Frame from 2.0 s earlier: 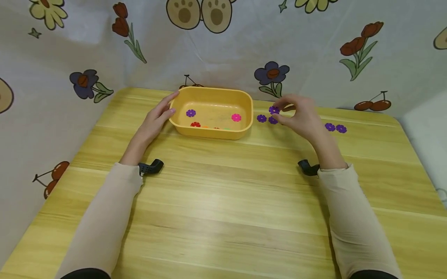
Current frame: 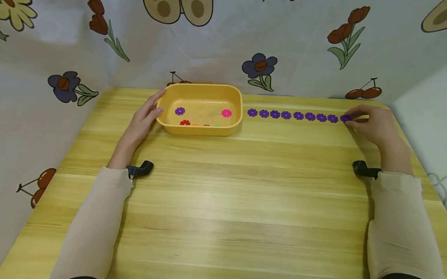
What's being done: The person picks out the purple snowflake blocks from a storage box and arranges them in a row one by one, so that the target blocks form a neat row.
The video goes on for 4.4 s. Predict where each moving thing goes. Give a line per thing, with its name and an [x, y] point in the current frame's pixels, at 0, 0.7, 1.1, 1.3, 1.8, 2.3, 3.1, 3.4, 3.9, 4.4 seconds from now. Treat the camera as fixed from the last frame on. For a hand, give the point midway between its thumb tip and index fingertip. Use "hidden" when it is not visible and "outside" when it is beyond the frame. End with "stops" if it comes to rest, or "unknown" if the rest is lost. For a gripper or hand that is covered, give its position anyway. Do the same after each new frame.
right hand: [349, 119] [350, 116] [332, 107] [320, 103] [282, 95] [255, 94] [218, 99] [203, 102] [184, 106] [179, 110]

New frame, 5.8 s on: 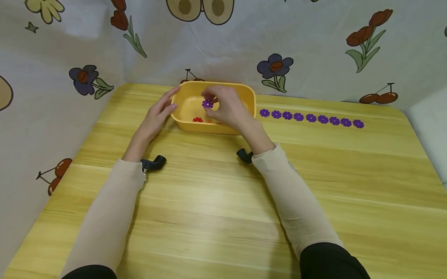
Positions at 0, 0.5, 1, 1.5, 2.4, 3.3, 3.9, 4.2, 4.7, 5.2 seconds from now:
purple snowflake block: [207, 104] [229, 102] [252, 98] [273, 97] [311, 102] [347, 109] [376, 119] [374, 125] stops
right hand: [207, 103] [228, 101] [252, 97] [274, 96] [313, 99] [352, 105] [381, 116] [379, 120] stops

